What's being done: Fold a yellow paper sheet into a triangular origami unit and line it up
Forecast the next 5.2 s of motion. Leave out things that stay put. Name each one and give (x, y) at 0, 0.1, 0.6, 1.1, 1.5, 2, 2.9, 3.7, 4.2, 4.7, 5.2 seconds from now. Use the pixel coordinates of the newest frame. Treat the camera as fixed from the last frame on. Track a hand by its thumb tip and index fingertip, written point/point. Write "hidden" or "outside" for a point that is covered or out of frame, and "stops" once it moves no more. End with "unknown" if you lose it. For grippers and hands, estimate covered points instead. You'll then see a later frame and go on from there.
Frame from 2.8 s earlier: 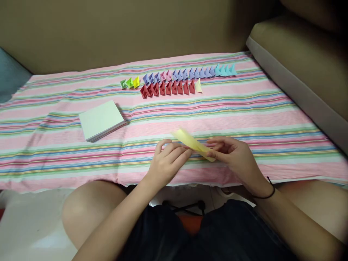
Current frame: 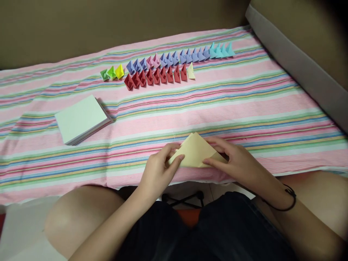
left hand: (184, 156)/(183, 150) (181, 156)/(180, 144) (200, 170)/(196, 149) (202, 170)/(199, 149) (199, 167)/(198, 146) (198, 167)/(198, 146) (205, 168)/(196, 146) (191, 152)/(197, 142) (190, 154)/(196, 142) (188, 155)/(195, 142) (193, 158)/(195, 142)
right hand: (205, 159)/(199, 142) (205, 162)/(199, 142) (206, 158)/(198, 140) (205, 154)/(195, 146) (204, 153)/(195, 144) (205, 152)/(195, 143) (204, 149)/(195, 141) (205, 155)/(196, 150) (201, 174)/(192, 160) (200, 181)/(191, 165) (200, 183)/(193, 166)

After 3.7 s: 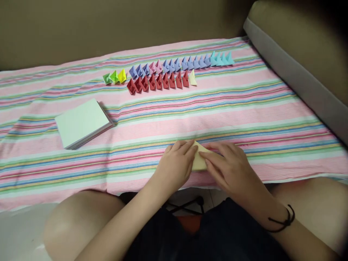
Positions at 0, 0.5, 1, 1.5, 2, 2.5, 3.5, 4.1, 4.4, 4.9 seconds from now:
left hand: (194, 157)/(200, 147) (193, 159)/(199, 148) (191, 161)/(198, 147) (196, 164)/(198, 147) (197, 164)/(198, 148) (197, 164)/(199, 148) (182, 152)/(198, 148) (179, 149)/(200, 150) (182, 152)/(199, 150) (184, 152)/(199, 150)
right hand: (209, 161)/(199, 156) (204, 180)/(195, 166) (203, 187)/(195, 171) (203, 189)/(196, 172) (207, 187)/(203, 169) (231, 188)/(229, 171) (200, 167)/(201, 164) (187, 168)/(203, 155) (187, 171)/(182, 164) (169, 169)/(182, 163)

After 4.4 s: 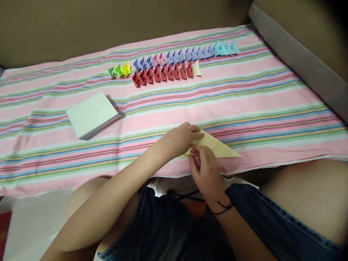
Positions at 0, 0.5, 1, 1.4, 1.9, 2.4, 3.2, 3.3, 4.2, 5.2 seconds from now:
pale yellow paper sheet: (207, 144) (209, 144) (210, 145) (205, 144) (200, 143) (198, 144) (202, 145) (202, 143) (202, 149) (201, 136)
left hand: (188, 140)/(204, 137) (190, 139)/(204, 138) (190, 140)/(204, 138) (192, 143)/(204, 133) (196, 182)/(198, 162) (184, 178)/(181, 165) (192, 167)/(198, 158) (192, 164)/(198, 154) (190, 153)/(192, 150) (203, 164)/(203, 144)
right hand: (194, 155)/(189, 149) (177, 154)/(189, 149) (168, 161)/(190, 146) (198, 166)/(191, 158) (203, 166)/(193, 158) (205, 163)/(193, 156) (202, 130)/(200, 126) (200, 128)/(199, 132) (201, 132)/(201, 135) (201, 124)/(202, 126)

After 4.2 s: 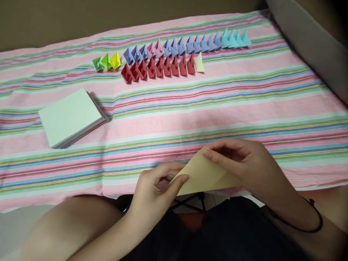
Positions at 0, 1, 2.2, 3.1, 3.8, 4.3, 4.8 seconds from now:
pale yellow paper sheet: (203, 174) (201, 149) (193, 151) (194, 153) (193, 153) (198, 156) (199, 156)
left hand: (188, 176)/(190, 172) (203, 183)/(204, 159) (191, 181)/(189, 162) (180, 171)/(181, 159) (155, 162)/(155, 153) (185, 161)/(200, 144) (190, 158)/(199, 142)
right hand: (204, 152)/(203, 155) (203, 134)/(203, 137) (204, 145)/(197, 136) stops

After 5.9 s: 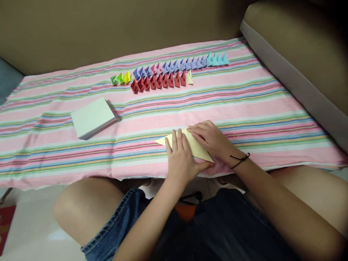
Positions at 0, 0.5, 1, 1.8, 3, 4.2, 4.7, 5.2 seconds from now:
pale yellow paper sheet: (192, 144) (193, 144) (195, 146) (185, 135) (184, 146) stops
left hand: (212, 162)/(186, 134) (205, 153)/(187, 134) (215, 167)/(189, 132) (177, 131)/(181, 135) (175, 142)/(178, 134) (177, 145)/(176, 133) (178, 146)/(173, 123) (183, 160)/(184, 139)
right hand: (193, 133)/(185, 131) (193, 133)/(185, 131) (194, 133)/(185, 132) (194, 133)/(196, 141) (196, 137)/(193, 135) (196, 137)/(198, 131) stops

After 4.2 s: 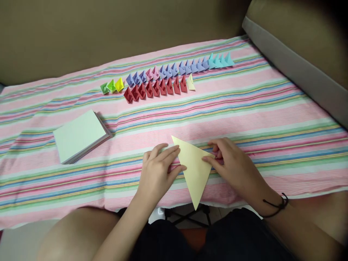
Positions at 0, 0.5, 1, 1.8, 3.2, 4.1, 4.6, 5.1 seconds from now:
left hand: (184, 166)/(182, 151) (185, 167)/(177, 138) (193, 186)/(193, 159) (195, 203)/(192, 158) (170, 159)/(179, 151) (192, 180)/(191, 166) (205, 191)/(186, 153) (182, 170)/(171, 150)
right hand: (206, 155)/(208, 148) (206, 155)/(209, 148) (207, 156)/(208, 147) (209, 159)/(213, 150) (193, 178)/(184, 174) (207, 163)/(210, 170) (200, 174)/(213, 177) (204, 174)/(209, 178)

